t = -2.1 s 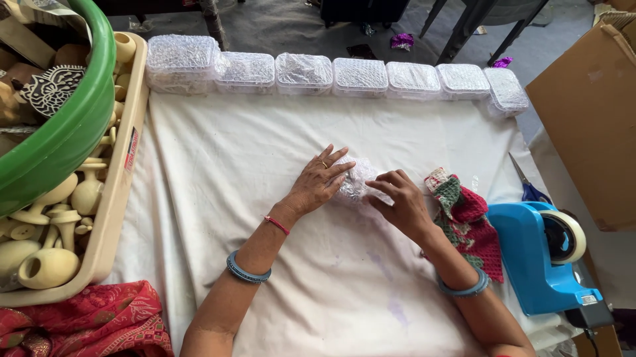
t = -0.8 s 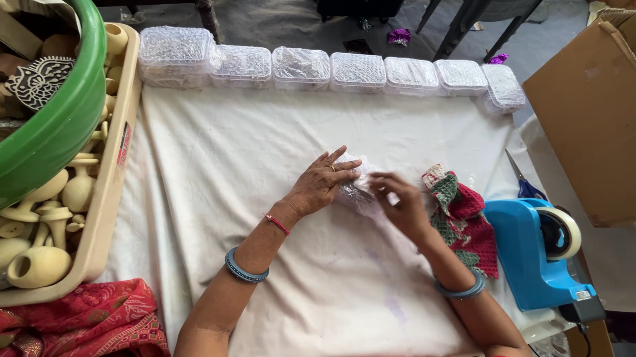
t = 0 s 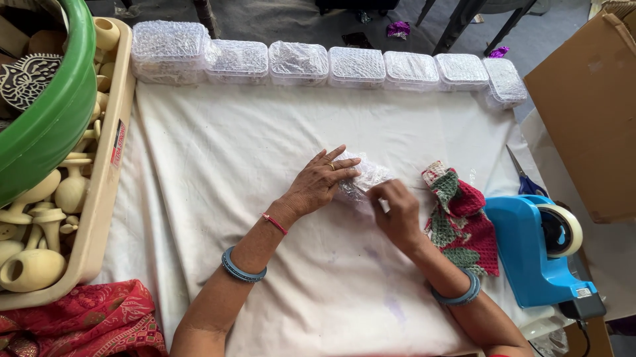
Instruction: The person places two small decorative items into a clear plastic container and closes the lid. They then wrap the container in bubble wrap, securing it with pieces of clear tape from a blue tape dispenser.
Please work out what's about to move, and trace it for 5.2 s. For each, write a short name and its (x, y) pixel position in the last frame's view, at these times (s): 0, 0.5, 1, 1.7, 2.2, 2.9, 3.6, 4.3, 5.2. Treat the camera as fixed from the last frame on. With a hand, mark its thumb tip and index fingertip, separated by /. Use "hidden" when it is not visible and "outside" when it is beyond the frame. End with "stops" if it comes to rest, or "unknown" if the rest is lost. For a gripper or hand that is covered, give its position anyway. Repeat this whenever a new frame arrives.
left hand: (342, 180)/(358, 173) (340, 179)/(357, 173) (339, 184)/(357, 174) (339, 182)/(359, 175) (341, 183)/(358, 176) (343, 182)/(360, 176) (345, 188)/(360, 183) (358, 201)/(362, 185) (357, 197)/(363, 178)
right hand: (366, 197)/(369, 196) (359, 202)/(362, 199) (382, 187)/(386, 186) (366, 216)/(379, 206) (402, 201)/(414, 197) (369, 207)/(385, 168) (363, 208)/(363, 185) (374, 215)/(370, 188) (603, 279)/(594, 271)

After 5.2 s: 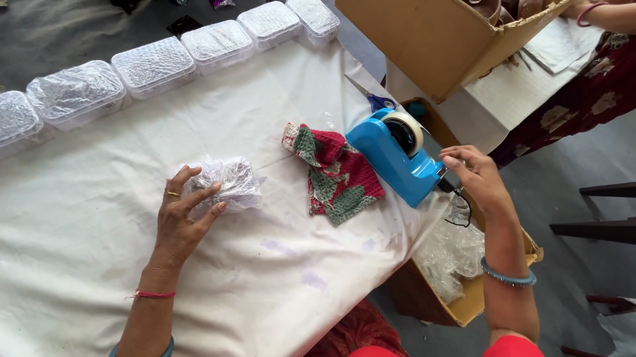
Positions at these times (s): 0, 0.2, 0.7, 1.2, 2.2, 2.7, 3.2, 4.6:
piece of clear tape: (432, 145) (429, 143) (443, 148) (442, 175) (219, 172) (223, 173) (224, 181) hidden
right hand: (448, 160)/(442, 156) (439, 158)/(436, 158) (459, 162)/(458, 164) (450, 176)/(447, 178) (212, 164)/(220, 164) (218, 166)/(229, 163) (224, 167)/(209, 153) (239, 183)/(229, 158)

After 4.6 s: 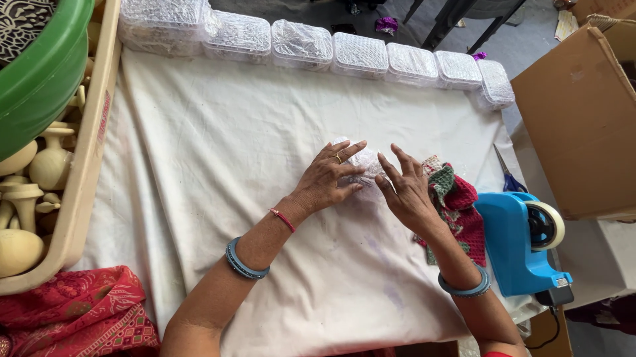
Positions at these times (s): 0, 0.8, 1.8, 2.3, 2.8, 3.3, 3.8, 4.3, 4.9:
piece of clear tape: hidden hidden hidden hidden (561, 257) (565, 277) (564, 289) (494, 263) (359, 174)
right hand: (377, 180)/(379, 156) (382, 192)/(381, 169) (404, 190)/(406, 177) (605, 263)/(605, 258) (565, 272)/(559, 271) (577, 295)/(568, 297) (569, 296)/(562, 296) (500, 266)/(498, 261) (358, 190)/(365, 187)

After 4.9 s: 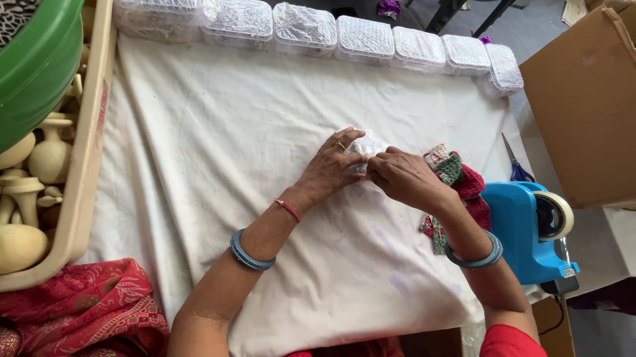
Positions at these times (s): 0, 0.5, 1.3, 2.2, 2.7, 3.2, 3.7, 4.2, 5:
right hand: (366, 179)/(373, 176) (372, 184)/(383, 184) (376, 177)/(381, 162) (373, 170)/(379, 161) (373, 171)/(375, 132) (377, 201)/(400, 150) (384, 190)/(395, 181) (386, 187)/(389, 185) (400, 191)/(375, 186)

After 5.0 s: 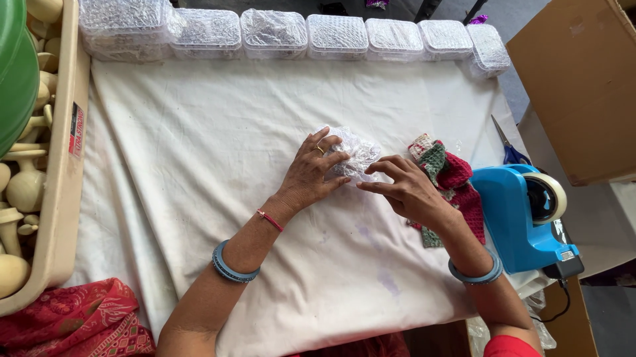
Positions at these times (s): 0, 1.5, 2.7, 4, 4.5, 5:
bubble-wrapped plastic container: (355, 158) (353, 157) (352, 158) (351, 158) (343, 157) (340, 155)
piece of clear tape: hidden hidden hidden (578, 236) (577, 266) (408, 182)
left hand: (350, 181)/(347, 158) (348, 182)/(347, 160) (347, 177)/(347, 161) (345, 180)/(350, 159) (339, 176)/(339, 156) (338, 176)/(337, 157)
right hand: (383, 188)/(356, 185) (368, 167)/(380, 152) (360, 192)/(361, 163) (589, 251)/(585, 250) (581, 274)/(585, 276) (411, 190)/(412, 186)

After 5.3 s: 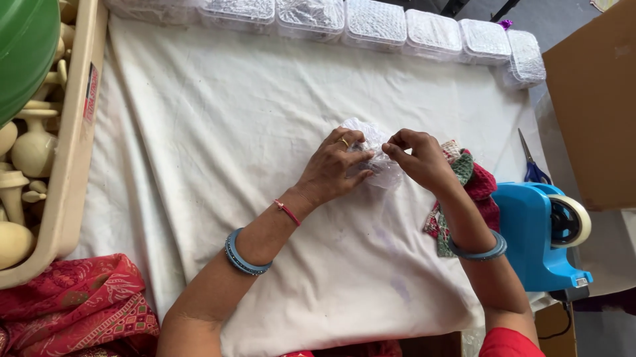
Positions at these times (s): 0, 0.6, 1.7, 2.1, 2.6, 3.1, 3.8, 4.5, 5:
bubble-wrapped plastic container: (370, 153) (371, 152) (376, 150) (378, 151) (374, 148) (375, 126) (370, 125) stops
left hand: (370, 175)/(371, 154) (370, 173)/(372, 147) (375, 175)/(382, 139) (376, 174)/(375, 124) (337, 119)/(337, 92) (350, 130)/(351, 129) (364, 139)/(364, 132) stops
right hand: (385, 146)/(388, 147) (379, 152)/(391, 153) (385, 159)/(384, 141) (379, 165)/(386, 140) (382, 178)/(411, 115) (409, 132)/(415, 121) (374, 145)/(392, 118) (392, 136)/(409, 118) (626, 269)/(627, 269)

